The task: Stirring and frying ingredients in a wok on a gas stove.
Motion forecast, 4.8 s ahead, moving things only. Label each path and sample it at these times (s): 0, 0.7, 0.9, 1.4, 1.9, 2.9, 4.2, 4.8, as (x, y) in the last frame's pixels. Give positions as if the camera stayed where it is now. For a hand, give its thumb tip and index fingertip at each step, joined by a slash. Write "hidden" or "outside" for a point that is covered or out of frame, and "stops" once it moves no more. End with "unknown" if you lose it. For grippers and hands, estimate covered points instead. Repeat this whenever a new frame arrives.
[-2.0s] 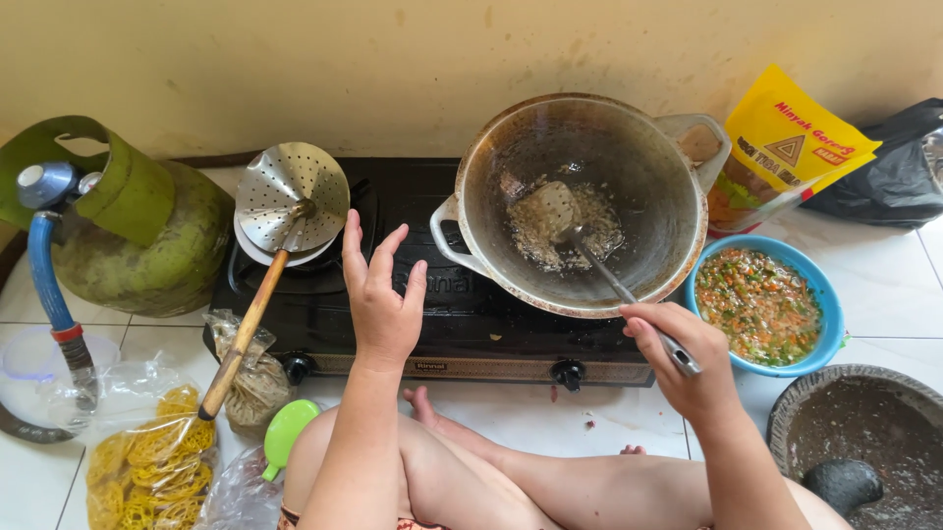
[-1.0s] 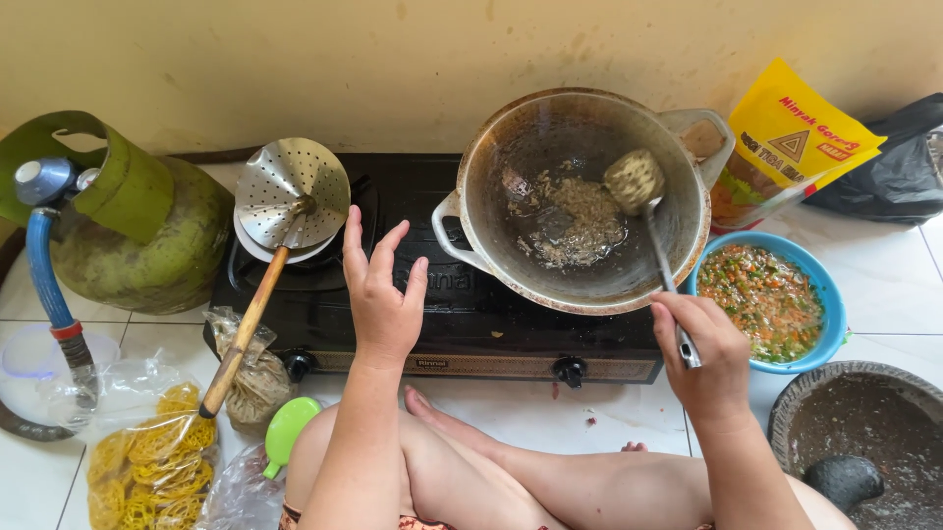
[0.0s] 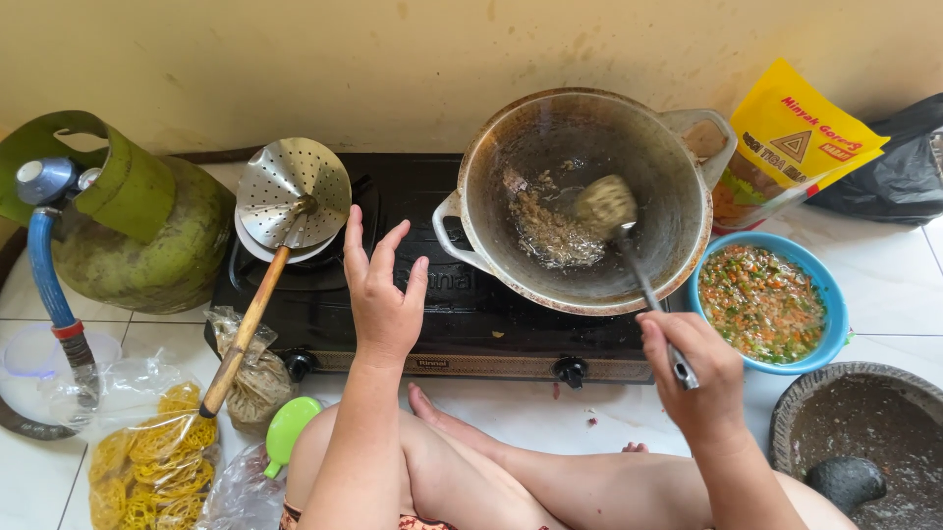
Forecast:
metal slotted spatula: (635, 271) (624, 275) (659, 246) (641, 250) (606, 270) (654, 268) (646, 265) (632, 282)
left hand: (421, 259)/(406, 225) (419, 258)/(407, 225) (420, 258)/(408, 225) (419, 262)/(407, 228) (405, 267)/(392, 236) (420, 263)/(410, 230) (419, 263)/(408, 230) (446, 269)/(426, 230)
right hand: (649, 321)/(640, 319) (656, 334)/(643, 329) (661, 309)/(653, 301) (648, 324)/(640, 312) (650, 343)/(632, 336) (657, 322)/(649, 316) (647, 322)/(639, 317) (671, 369)/(695, 323)

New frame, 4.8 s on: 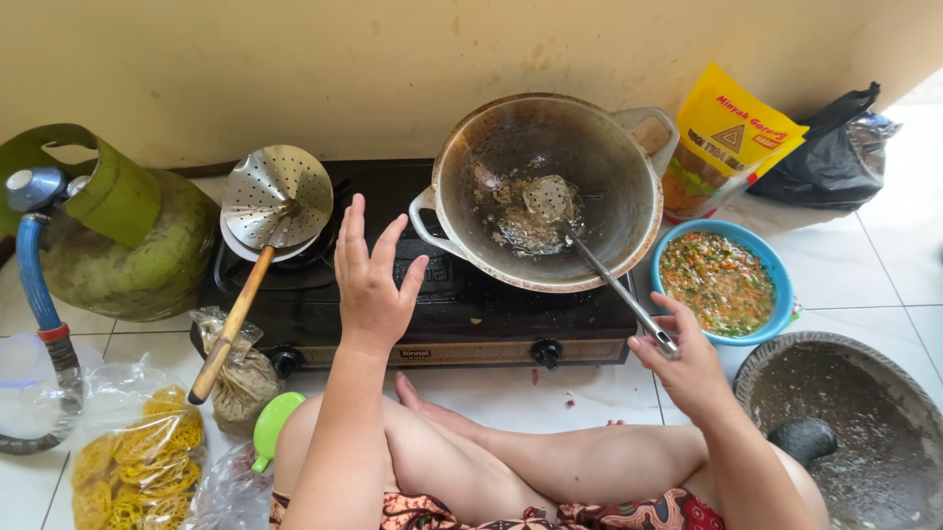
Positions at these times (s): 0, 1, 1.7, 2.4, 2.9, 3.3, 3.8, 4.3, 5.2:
metal slotted spatula: (597, 265) (598, 267) (598, 267) (598, 267) (598, 267) (598, 267) (598, 267) (598, 267) (617, 239)
blue bowl of chopped vegetable mixture: (722, 281) (722, 281) (722, 281) (725, 278) (719, 281) (704, 289) (697, 284) stops
right hand: (635, 340)/(655, 299) (758, 262)/(769, 253) (747, 270)/(761, 257) (655, 290)/(666, 295) (651, 310)/(663, 311) (641, 322)/(649, 319) (710, 272)/(718, 251) (709, 321)/(694, 294) (653, 251)/(642, 241)

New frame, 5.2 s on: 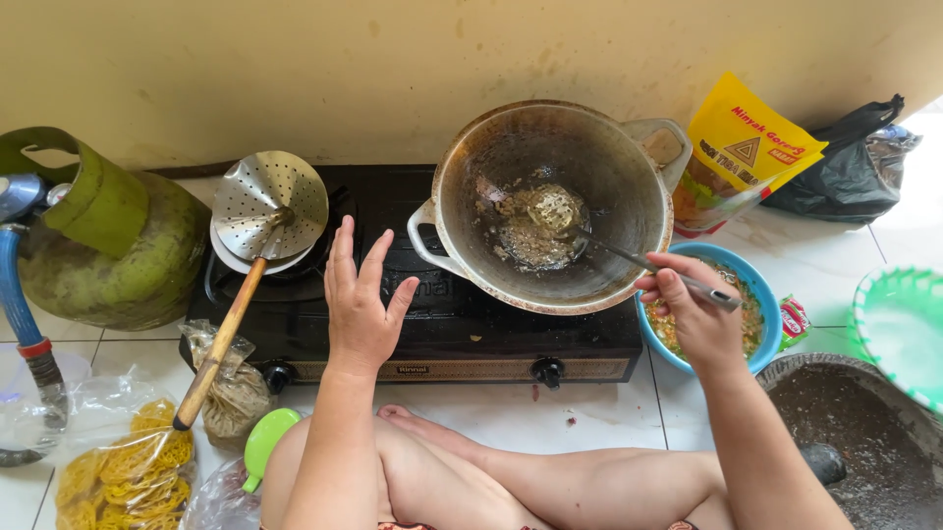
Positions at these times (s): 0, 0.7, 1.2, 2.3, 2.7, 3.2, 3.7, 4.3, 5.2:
metal slotted spatula: (622, 253) (597, 272) (586, 265) (598, 249) (628, 270) (587, 273) (582, 264) (586, 261) (630, 262)
right hand: (660, 271)/(648, 258) (636, 284)/(618, 288) (616, 281)/(600, 283) (615, 273)/(606, 275) (663, 286)/(647, 293) (642, 271)/(617, 281) (608, 282)/(595, 288) (607, 283)/(596, 288) (660, 275)/(645, 284)

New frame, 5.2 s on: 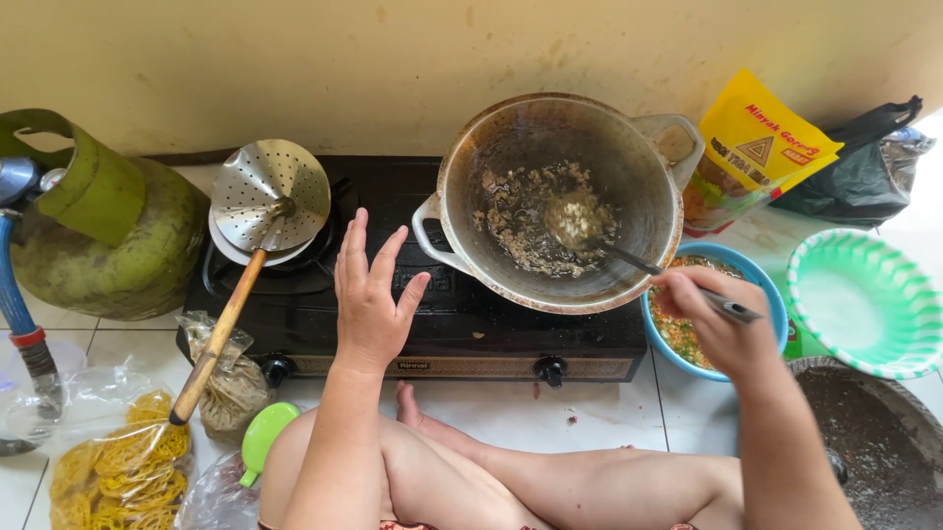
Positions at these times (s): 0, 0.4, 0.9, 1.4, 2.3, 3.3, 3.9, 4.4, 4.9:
metal slotted spatula: (637, 262) (597, 272) (585, 264) (650, 231) (650, 228) (654, 265) (601, 266) (604, 276) (575, 284)
right hand: (669, 277)/(654, 286) (643, 284)/(625, 296) (611, 286)/(597, 291) (651, 300)/(639, 291) (642, 290)/(632, 281) (662, 325)/(651, 311) (624, 308)/(610, 306) (614, 320)/(600, 319) (577, 341)/(572, 336)

